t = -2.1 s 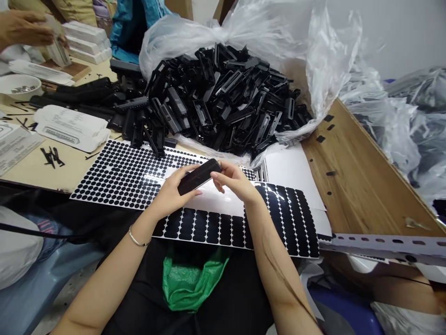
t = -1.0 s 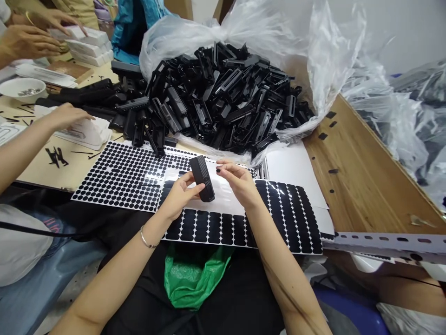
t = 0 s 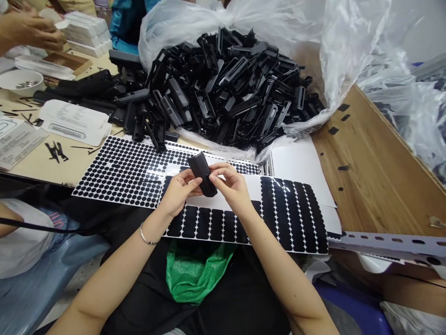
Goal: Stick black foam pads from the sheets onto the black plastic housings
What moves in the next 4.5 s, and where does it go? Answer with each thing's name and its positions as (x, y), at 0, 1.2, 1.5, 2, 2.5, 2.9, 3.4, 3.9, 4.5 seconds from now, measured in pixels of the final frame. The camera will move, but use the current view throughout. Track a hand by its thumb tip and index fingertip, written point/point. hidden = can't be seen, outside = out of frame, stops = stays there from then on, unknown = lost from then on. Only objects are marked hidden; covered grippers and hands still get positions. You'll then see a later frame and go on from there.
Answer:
black plastic housing: (203, 175) (171, 155) (159, 152) (160, 152) (163, 153) (197, 175) (201, 177) (198, 175) (197, 174)
oblong black foam pad: hidden hidden (185, 177) (186, 173) (206, 163) (203, 186) (205, 188) (201, 186) (200, 186)
left hand: (206, 177)/(201, 176) (175, 157)/(170, 158) (162, 150)/(157, 156) (163, 151)/(159, 154) (167, 151)/(163, 155) (199, 172)/(199, 171) (204, 174)/(204, 173) (200, 172)/(201, 171) (201, 172)/(199, 171)
right hand: (209, 174)/(210, 179) (189, 190)/(188, 179) (188, 187)/(183, 169) (192, 172)/(179, 168) (206, 161)/(207, 164) (204, 186)/(206, 191) (205, 185)/(211, 192) (201, 182)/(206, 188) (198, 181)/(205, 189)

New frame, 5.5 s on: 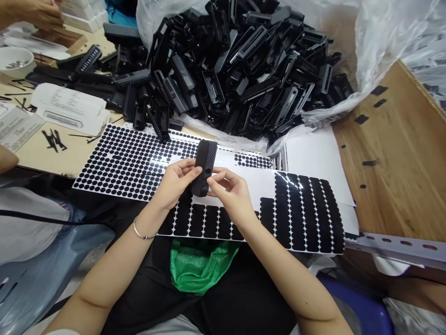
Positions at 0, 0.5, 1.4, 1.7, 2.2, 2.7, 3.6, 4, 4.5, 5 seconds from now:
black plastic housing: (203, 167) (203, 165) (203, 165) (201, 178) hidden hidden hidden hidden hidden hidden
black plastic housing: hidden hidden hidden hidden hidden (267, 139) (214, 174) (214, 172) (210, 170) (207, 169)
round black foam pad: hidden hidden hidden hidden hidden hidden (236, 156) (225, 169) (217, 167) (215, 167)
left hand: (207, 166)/(205, 164) (205, 165)/(202, 161) (203, 164)/(203, 164) (181, 145)/(195, 173) (201, 160)/(203, 173) (210, 174)/(209, 168) (218, 178)/(218, 169) (222, 176)/(218, 166) (220, 175)/(214, 164) (219, 175)/(212, 165)
right hand: (204, 177)/(212, 186) (202, 176)/(218, 183) (194, 186)/(201, 170) (199, 190)/(206, 189) (228, 158)/(222, 152) (262, 131)/(264, 130) (235, 156)/(235, 158) (228, 164)/(227, 169) (217, 163)/(216, 172) (215, 165)/(214, 171)

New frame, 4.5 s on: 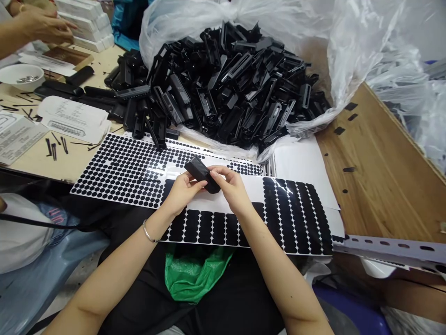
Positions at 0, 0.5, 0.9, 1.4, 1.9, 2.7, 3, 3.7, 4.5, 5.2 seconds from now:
black plastic housing: (203, 175) (201, 175) (200, 174) (169, 155) (166, 157) (176, 161) (174, 161) (189, 164) stops
oblong black foam pad: hidden hidden hidden (184, 180) (185, 178) (193, 171) (196, 168) (202, 175) stops
left hand: (212, 180)/(207, 170) (211, 180)/(206, 171) (209, 180)/(203, 172) (180, 157)/(173, 155) (172, 153)/(165, 157) (182, 157)/(176, 160) (182, 159)/(176, 160) (198, 169)/(193, 163) stops
right hand: (209, 169)/(209, 177) (208, 171)/(207, 177) (205, 172)/(209, 162) (194, 176)/(190, 166) (189, 174)/(186, 175) (191, 172)/(186, 171) (194, 168)/(192, 169) (204, 173)/(208, 178) (202, 172)/(205, 177) (201, 172)/(204, 176)

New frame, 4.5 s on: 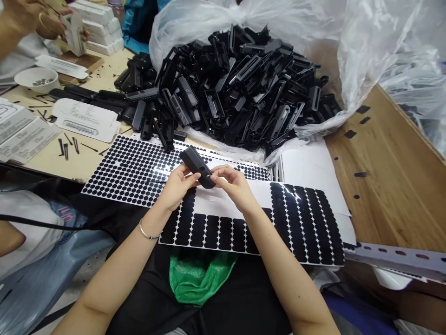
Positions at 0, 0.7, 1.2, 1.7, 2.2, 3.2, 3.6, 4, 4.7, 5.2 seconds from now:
black plastic housing: (198, 167) (197, 166) (197, 166) (197, 167) (192, 164) (184, 165) (183, 166) (186, 161) (193, 164) (217, 185)
left hand: (206, 171)/(202, 165) (206, 172)/(200, 165) (206, 173)/(200, 166) (205, 175)/(200, 170) (204, 170)/(200, 165) (196, 166)/(193, 163) (195, 167)/(192, 165) (194, 165)/(188, 160) (198, 170)/(193, 165) (192, 164)/(193, 155)
right hand: (210, 175)/(213, 180) (208, 174)/(211, 179) (209, 175)/(212, 179) (211, 176)/(214, 180) (206, 176)/(206, 179) (204, 178)/(199, 172) (201, 182)/(190, 175) (210, 176)/(208, 161) (205, 180)/(204, 167) (234, 177)/(232, 180)

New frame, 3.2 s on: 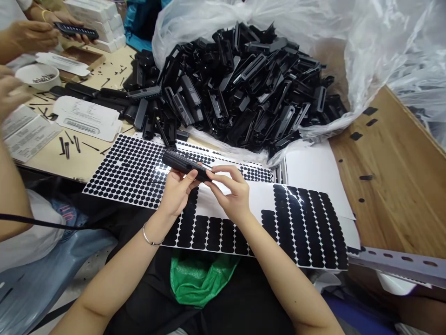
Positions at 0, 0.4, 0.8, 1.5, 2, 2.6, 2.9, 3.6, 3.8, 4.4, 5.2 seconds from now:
black plastic housing: (187, 167) (186, 167) (189, 163) (197, 166) (221, 187) hidden hidden hidden hidden hidden hidden
black plastic housing: hidden hidden hidden hidden hidden (150, 135) (161, 135) (193, 152) (196, 165) (192, 163) (188, 160)
left hand: (199, 167)/(196, 164) (198, 169)/(194, 167) (197, 167)/(191, 161) (201, 172)/(196, 166) (194, 165)/(196, 156) (157, 136)/(155, 140) (170, 142)/(160, 133) (199, 162)/(194, 153) (200, 168)/(194, 161) (204, 171)/(196, 164) (204, 170)/(195, 166)
right hand: (207, 180)/(202, 174) (204, 184)/(193, 177) (214, 179)/(211, 163) (209, 183)/(208, 169) (239, 181)/(237, 183) (201, 177)/(193, 176) (196, 170)/(193, 172) (194, 170)/(190, 172) (197, 166)/(196, 168) stops

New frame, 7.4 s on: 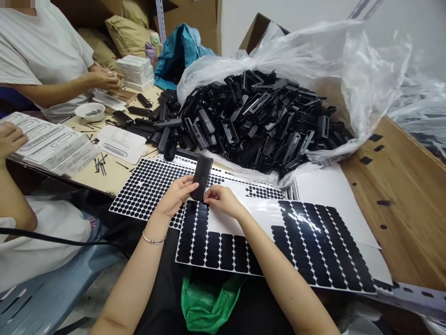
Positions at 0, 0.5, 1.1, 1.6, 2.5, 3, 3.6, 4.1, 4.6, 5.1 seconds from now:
black plastic housing: hidden hidden hidden hidden hidden (234, 312) (200, 292) hidden hidden hidden
black plastic housing: (201, 178) (197, 178) (195, 178) (201, 178) (182, 171) (179, 170) (184, 173) (203, 183) (211, 181) (221, 192)
oblong black foam pad: (204, 204) (203, 200) (202, 197) (214, 190) (212, 190) (212, 193) (214, 194) (228, 210) (247, 203) (225, 204)
left hand: (202, 183)/(200, 178) (201, 184)/(198, 180) (200, 183)/(194, 179) (205, 181)/(200, 176) (177, 169)/(186, 173) (177, 170)/(182, 177) (183, 172)/(185, 176) (200, 182)/(201, 182) (211, 187)/(205, 180) (222, 198)/(211, 192)
right hand: (205, 200)/(205, 200) (205, 195)/(202, 197) (204, 190)/(200, 192) (207, 186)/(208, 186) (182, 272)/(186, 268) (245, 278)/(227, 272) (195, 301)/(191, 281) (229, 209)/(233, 209) (248, 197)/(245, 203) (226, 200)/(225, 204)

